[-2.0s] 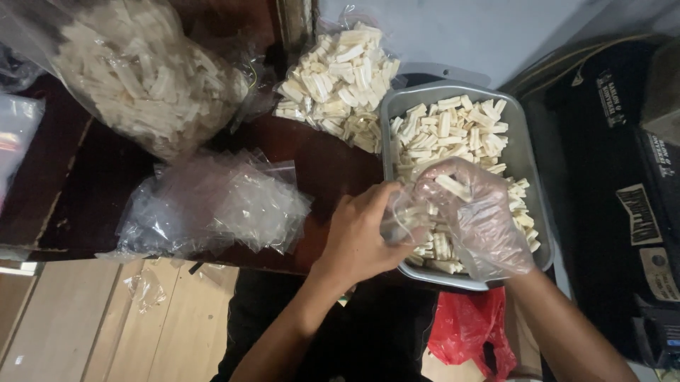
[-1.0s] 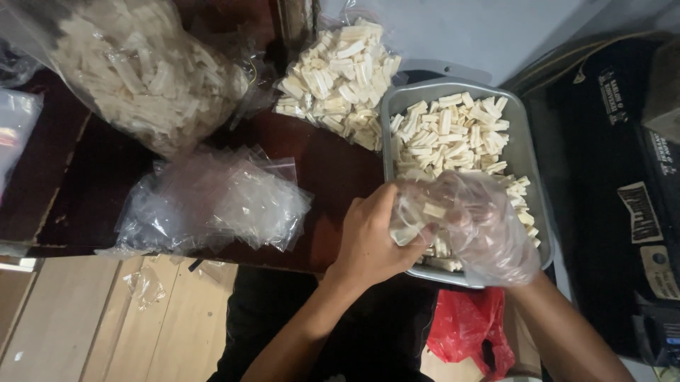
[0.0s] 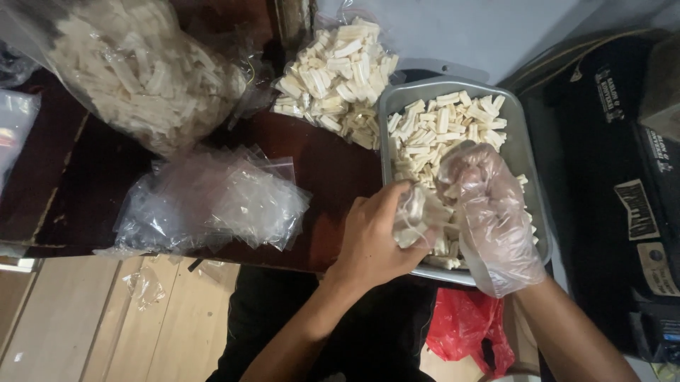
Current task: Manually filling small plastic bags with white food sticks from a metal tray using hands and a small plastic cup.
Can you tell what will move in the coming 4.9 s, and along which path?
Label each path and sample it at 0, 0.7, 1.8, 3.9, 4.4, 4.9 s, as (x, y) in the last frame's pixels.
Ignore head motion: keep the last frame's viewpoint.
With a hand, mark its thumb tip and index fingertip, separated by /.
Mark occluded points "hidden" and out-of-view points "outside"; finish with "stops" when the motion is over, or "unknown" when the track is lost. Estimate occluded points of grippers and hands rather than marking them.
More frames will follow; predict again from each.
small clear plastic bag of food sticks: (418, 215) (417, 213) (401, 203) (371, 217) (363, 217) (360, 208)
left hand: (433, 236)/(415, 187) (433, 234)/(416, 181) (419, 216)/(403, 167) (333, 214)/(324, 167) (391, 234)/(350, 168) (388, 230)/(339, 166)
right hand: (458, 180)/(448, 173) (455, 191)/(445, 171) (399, 228)/(404, 208) (384, 211)/(390, 209) (375, 221)/(381, 203) (416, 228)/(405, 154)

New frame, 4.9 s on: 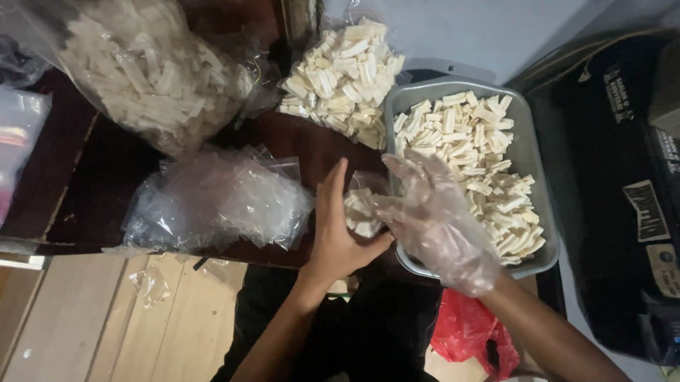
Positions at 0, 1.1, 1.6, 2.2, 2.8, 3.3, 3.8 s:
left hand: (391, 230)/(343, 166) (382, 215)/(343, 174) (388, 211)/(357, 192) (387, 214)/(354, 185) (391, 196)/(355, 172) (387, 203)/(358, 178) (386, 197)/(359, 173)
right hand: (419, 228)/(409, 154) (416, 189)/(414, 183) (392, 225)/(399, 187) (416, 214)/(398, 181) (412, 191)/(408, 182) (422, 200)/(414, 201) (424, 188)/(410, 179)

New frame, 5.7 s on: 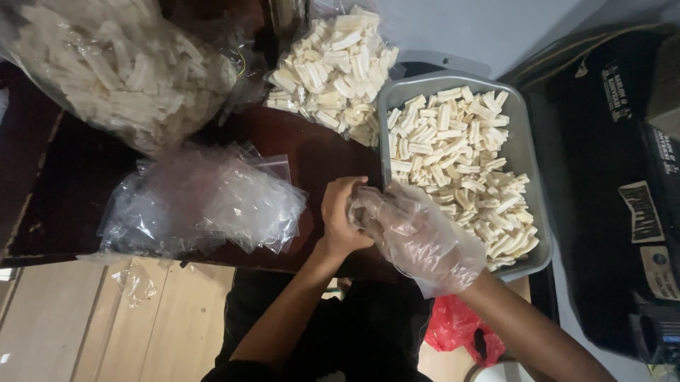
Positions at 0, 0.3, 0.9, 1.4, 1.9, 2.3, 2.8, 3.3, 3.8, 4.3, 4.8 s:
small clear plastic bag of food sticks: (361, 210) (360, 206) (348, 186) (343, 182) (341, 187) (347, 178) (348, 184) (354, 191) (356, 191) (358, 196) (363, 200)
left hand: (385, 209)/(367, 179) (392, 213)/(360, 171) (378, 192)/(347, 161) (383, 185)/(343, 154) (377, 190)/(341, 158) (382, 182)/(346, 156) (376, 185)/(348, 158) (379, 195)/(352, 164) (378, 196)/(355, 166) (379, 199)/(355, 167) (382, 208)/(362, 170)
right hand: (365, 211)/(360, 203) (369, 222)/(363, 202) (404, 177)/(406, 168) (412, 203)/(397, 192) (395, 206)/(408, 184) (405, 203)/(402, 189) (412, 203)/(416, 199) (410, 201)/(406, 199) (404, 212)/(399, 199) (402, 187)/(398, 182) (388, 183)/(376, 188)

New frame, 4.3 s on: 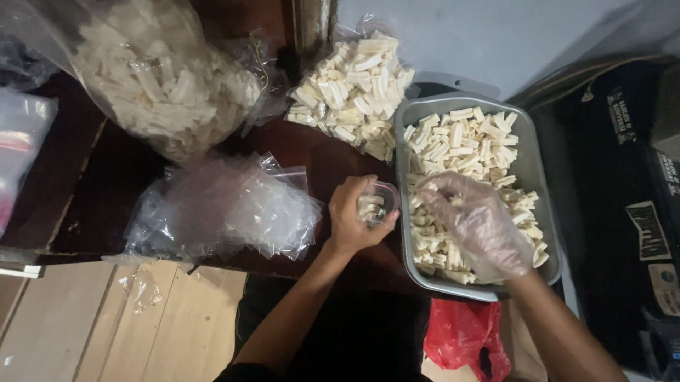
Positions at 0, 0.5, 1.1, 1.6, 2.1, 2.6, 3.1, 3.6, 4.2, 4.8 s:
small clear plastic bag of food sticks: (376, 206) (380, 210) (380, 212) (367, 197) (360, 194) (360, 192) (367, 193) (370, 190) (370, 198) (373, 203)
left hand: (396, 210)/(374, 178) (399, 218)/(380, 182) (400, 219)/(382, 183) (393, 202)/(373, 176) (393, 197)/(365, 172) (391, 203)/(366, 173) (394, 203)/(368, 171) (397, 207)/(361, 158) (395, 205)/(364, 181) (397, 215)/(366, 175)
right hand: (420, 198)/(417, 193) (409, 194)/(396, 198) (403, 202)/(395, 179) (426, 184)/(420, 158) (434, 226)/(411, 216) (422, 222)/(410, 210) (427, 222)/(415, 211) (421, 222)/(421, 204) (415, 215)/(409, 204) (421, 206)/(399, 184)

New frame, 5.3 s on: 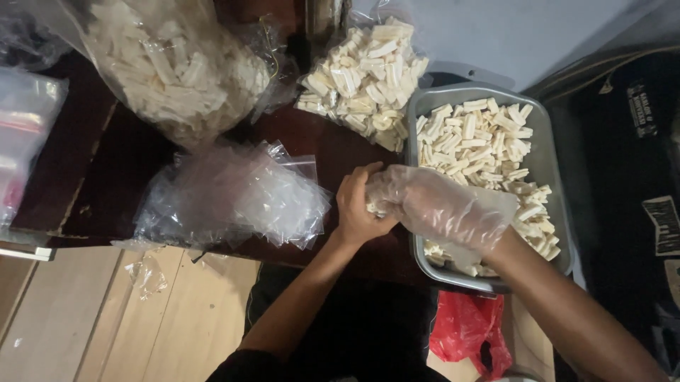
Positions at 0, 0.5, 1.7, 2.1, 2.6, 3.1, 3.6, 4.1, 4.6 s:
small clear plastic bag of food sticks: (380, 197) (376, 188) (380, 181) (377, 182) (377, 181) (377, 182) (380, 175) stops
left hand: (408, 202)/(380, 168) (400, 194)/(370, 151) (399, 186)/(382, 157) (397, 186)/(379, 157) (400, 184)/(380, 161) (401, 181)/(385, 163) (413, 187)/(385, 164) (411, 179)/(388, 159) (411, 180)/(379, 141)
right hand: (394, 205)/(378, 205) (388, 200)/(383, 187) (391, 193)/(396, 177) (429, 205)/(402, 175) (405, 194)/(396, 189) (399, 190)/(389, 188) (444, 203)/(436, 186) (456, 212)/(435, 208) (451, 233)/(436, 224)

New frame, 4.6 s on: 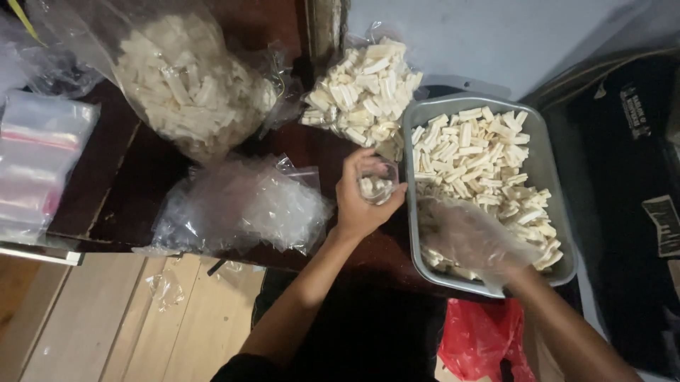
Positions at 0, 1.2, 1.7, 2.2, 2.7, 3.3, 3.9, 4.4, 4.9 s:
small clear plastic bag of food sticks: (376, 183) (374, 194) (396, 211) (397, 210) (392, 205) (370, 187) (368, 188) (365, 192) (380, 204)
handful of white food sticks: hidden (438, 183) (425, 201) hidden hidden hidden hidden hidden hidden
handful of white food sticks: hidden hidden hidden hidden hidden hidden hidden (431, 192) (406, 195)
left hand: (403, 185)/(370, 151) (403, 198)/(373, 174) (424, 223)/(401, 179) (425, 224)/(400, 178) (420, 220)/(400, 169) (398, 190)/(369, 170) (398, 195)/(365, 167) (401, 207)/(360, 168) (407, 216)/(377, 185)
right hand: (447, 237)/(432, 228) (434, 194)/(425, 193) (413, 213)/(410, 187) (415, 203)/(410, 190) (400, 224)/(397, 197) (423, 196)/(425, 183) (426, 226)/(414, 214) (430, 203)/(425, 192) (408, 202)/(406, 186)

